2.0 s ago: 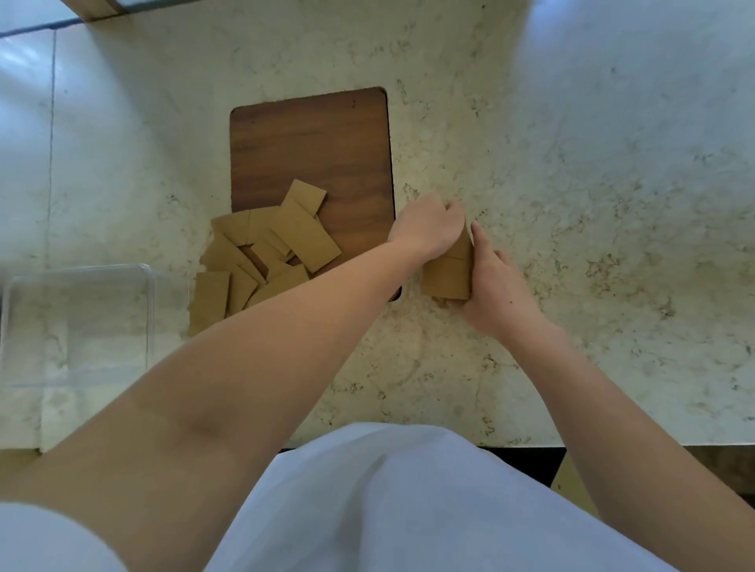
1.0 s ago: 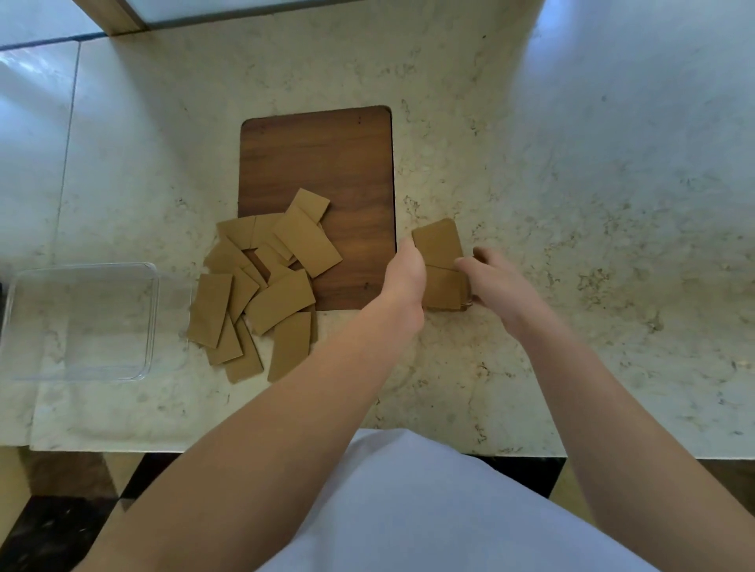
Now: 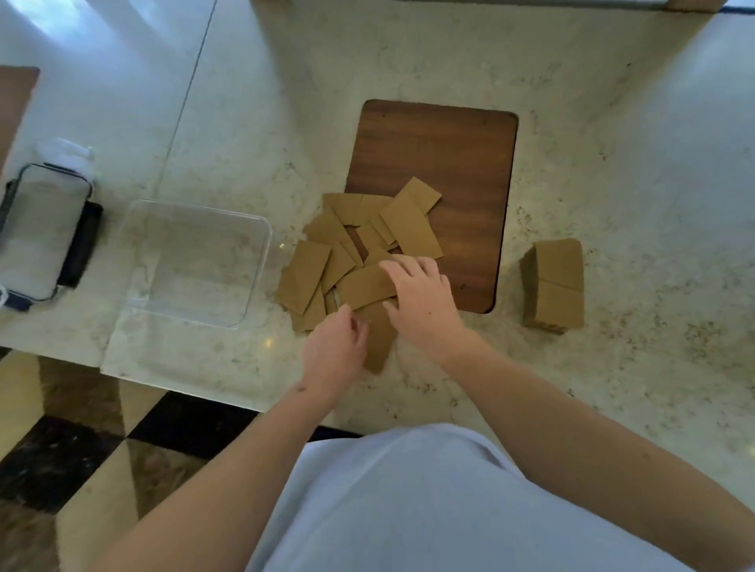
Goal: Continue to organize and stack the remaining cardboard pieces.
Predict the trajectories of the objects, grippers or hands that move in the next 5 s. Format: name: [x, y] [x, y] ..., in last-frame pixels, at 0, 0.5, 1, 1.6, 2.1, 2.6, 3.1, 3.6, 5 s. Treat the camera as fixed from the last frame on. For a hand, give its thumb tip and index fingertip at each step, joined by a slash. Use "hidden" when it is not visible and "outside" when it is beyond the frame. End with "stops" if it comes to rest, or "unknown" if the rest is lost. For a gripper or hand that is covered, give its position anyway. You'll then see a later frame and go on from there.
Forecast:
small bundle of cardboard sleeves: [379, 342] [375, 327] [372, 332] [363, 345] [388, 332] [386, 337] [382, 329] [368, 326] [386, 309]
brown cardboard sleeve: [367, 285] [359, 283] [375, 290] [407, 309] [429, 323] [429, 318] [372, 399] [422, 360] [428, 338]
left hand: [368, 320]/[355, 333] [390, 336]/[356, 316] [385, 355]/[355, 334] [371, 337]/[389, 338] [392, 364]/[399, 335] [397, 340]/[401, 333] [387, 331]/[414, 322] [380, 310]/[382, 309] [389, 310]/[383, 305]
right hand: [387, 300]/[385, 263] [370, 299]/[385, 265] [389, 280]/[405, 284] [416, 316]/[414, 301] [433, 316]/[429, 318] [433, 312]/[439, 317] [405, 364]/[406, 371] [433, 349]/[426, 349] [435, 323]/[440, 332]

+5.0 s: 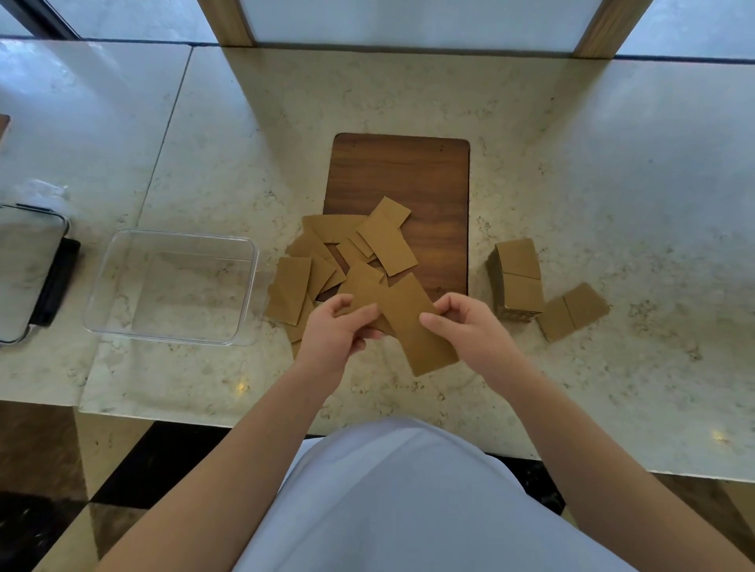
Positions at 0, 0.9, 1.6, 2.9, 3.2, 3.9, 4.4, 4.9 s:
small bundle of cardboard sleeves: [375, 309] [462, 330] [531, 346] [321, 366] [307, 361] [324, 332] [314, 338] [327, 334]
brown cardboard sleeve: [361, 281] [361, 281] [361, 281] [350, 294] [349, 298] [327, 334] hidden hidden
brown cardboard sleeve: hidden [374, 312] [374, 312] [374, 312] [374, 312] [374, 312] [367, 291] [344, 312]
left hand: [378, 311]/[371, 307] [476, 318]/[486, 282] [531, 288]/[565, 313] [327, 321]/[345, 329] [309, 313]/[326, 322] [327, 314]/[315, 287] [314, 305]/[324, 299] [309, 280]/[344, 293]
right hand: [421, 315]/[425, 323] [487, 314]/[498, 322] [561, 314]/[606, 295] [345, 297]/[373, 271] [338, 302]/[374, 268] [338, 333]/[349, 344] [353, 299]/[373, 292] [359, 326]/[333, 301]

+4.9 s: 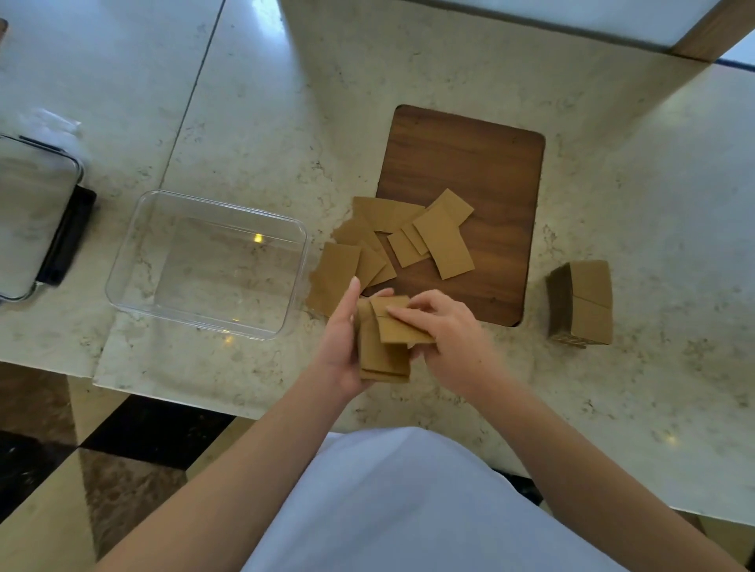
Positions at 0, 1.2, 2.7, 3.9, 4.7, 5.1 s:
small bundle of cardboard sleeves: [381, 342] [397, 320] [371, 346] [347, 347] [328, 360] [328, 374]
brown cardboard sleeve: [451, 209] [451, 209] [398, 328] hidden hidden hidden
brown cardboard sleeve: [333, 278] [333, 278] [333, 278] [366, 290] hidden hidden
brown cardboard sleeve: [370, 264] [370, 264] [370, 264] [370, 264] [351, 266] [349, 301]
left hand: [370, 281]/[401, 297] [395, 260]/[419, 283] [362, 281]/[410, 307] [333, 290]/[360, 303] [302, 303]/[341, 315] [334, 329]/[343, 329]
right hand: [417, 338]/[392, 306] [447, 259]/[441, 253] [395, 303]/[386, 298] [381, 290]/[373, 284] [335, 314]/[329, 263] [348, 302]/[356, 273]

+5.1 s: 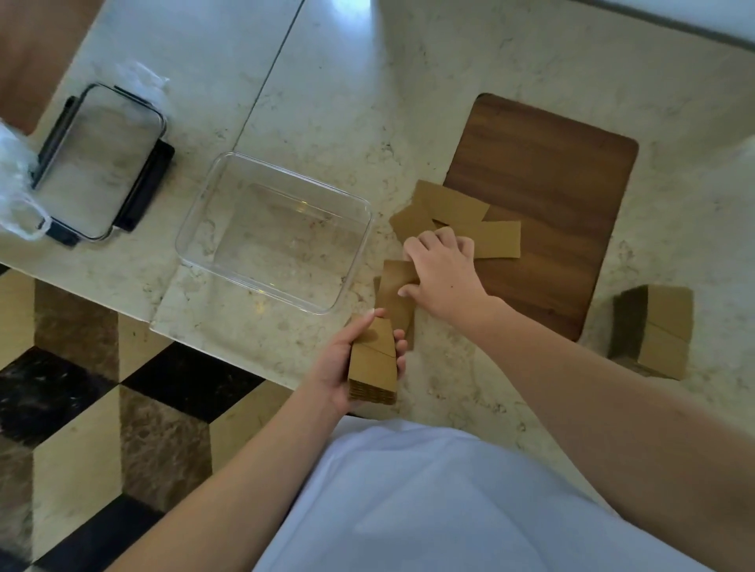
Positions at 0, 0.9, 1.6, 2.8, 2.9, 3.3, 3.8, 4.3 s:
small bundle of cardboard sleeves: [373, 359] [392, 366] [378, 360] [368, 363] [370, 361] [400, 353] [399, 340] [391, 346]
brown cardboard sleeve: [399, 289] [395, 362] hidden hidden hidden hidden hidden hidden
brown cardboard sleeve: [384, 272] [384, 272] [416, 291] hidden hidden hidden hidden hidden
brown cardboard sleeve: hidden [393, 300] [393, 300] [401, 316] [409, 312] [414, 342] hidden hidden
brown cardboard sleeve: [412, 222] [412, 222] [412, 222] [412, 222] [412, 222] [412, 222] [417, 239] [430, 275]
left hand: [385, 315]/[393, 317] [385, 305]/[410, 320] [386, 301]/[400, 322] [382, 309]/[393, 326] [385, 306]/[394, 323] [406, 287]/[430, 304] [394, 280]/[412, 293] [390, 287]/[406, 296]
right hand: [399, 291]/[412, 262] [413, 362]/[402, 344] [427, 296]/[438, 301] [398, 321]/[415, 291] [405, 314]/[420, 309] [412, 372]/[406, 333] [429, 241]/[443, 228] [435, 258]/[420, 272]

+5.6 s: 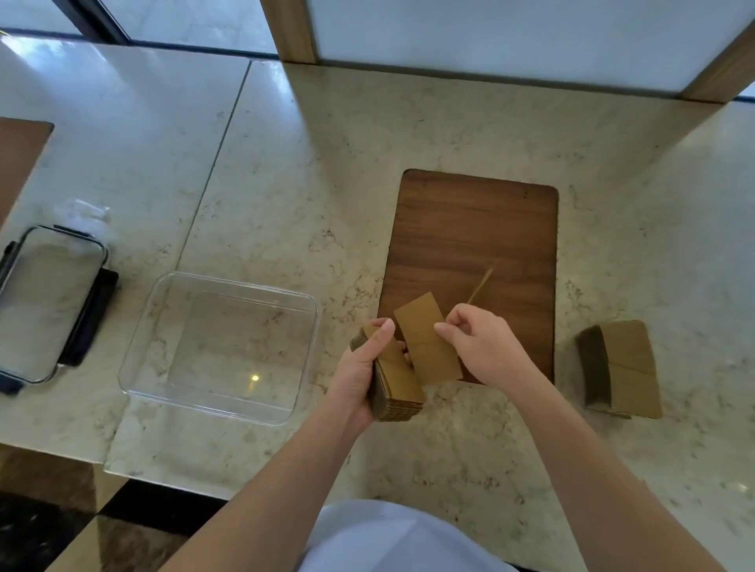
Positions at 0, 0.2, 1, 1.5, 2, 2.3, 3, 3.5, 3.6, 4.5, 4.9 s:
small bundle of cardboard sleeves: [392, 375] [389, 380] [423, 372] [406, 404] [411, 480] [432, 530] [510, 564] [684, 468] [693, 448] hidden hidden
brown cardboard sleeve: [480, 287] [473, 300] [462, 306] [477, 341] [411, 486] hidden hidden hidden hidden hidden hidden
left hand: [400, 326]/[399, 327] [404, 335]/[401, 332] [439, 345]/[438, 320] [421, 362]/[422, 348] [424, 394]/[449, 378] [450, 441]/[482, 414] [547, 473]/[572, 450] [739, 448]/[669, 368] [750, 425]/[649, 364] [639, 350]/[611, 342] [649, 340]/[628, 339]
right hand: [435, 323]/[443, 337] [432, 331]/[439, 349] [450, 327]/[457, 278] [463, 317]/[461, 336] [425, 501]/[396, 427] [418, 514]/[418, 446] outside/[499, 465] [720, 494]/[657, 451] [719, 464]/[674, 420] [661, 366]/[640, 359] [656, 363]/[648, 351]

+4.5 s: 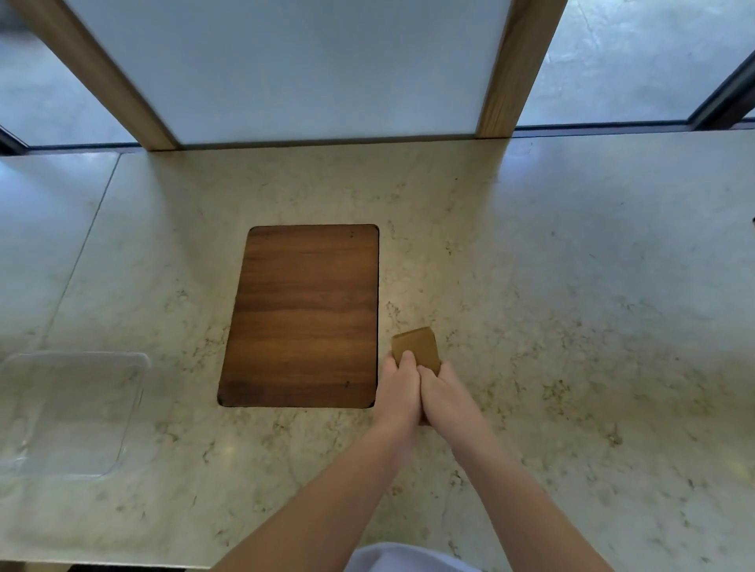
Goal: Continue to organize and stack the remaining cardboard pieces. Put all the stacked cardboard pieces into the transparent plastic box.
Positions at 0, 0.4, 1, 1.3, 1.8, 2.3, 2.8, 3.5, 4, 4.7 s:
thick stack of cardboard sleeves: [416, 368] [418, 367] [420, 376] [423, 374] [420, 379] [401, 382] [366, 438] [364, 448] [364, 454] [362, 442]
left hand: [408, 354]/[405, 350] [418, 345]/[418, 345] [434, 326]/[377, 289] [431, 367]/[413, 312] [410, 385]/[421, 355] [385, 410]/[388, 353] [359, 482]/[340, 406] [353, 494]/[321, 412] [351, 488]/[315, 420] [346, 491]/[321, 398]
right hand: [419, 365]/[421, 361] [418, 363]/[421, 354] [439, 383]/[475, 381] [397, 393]/[417, 399] [396, 396]/[429, 401] [383, 424]/[438, 380] [352, 474]/[382, 397] [353, 494]/[393, 408] [367, 508]/[397, 399] [363, 483]/[395, 392]

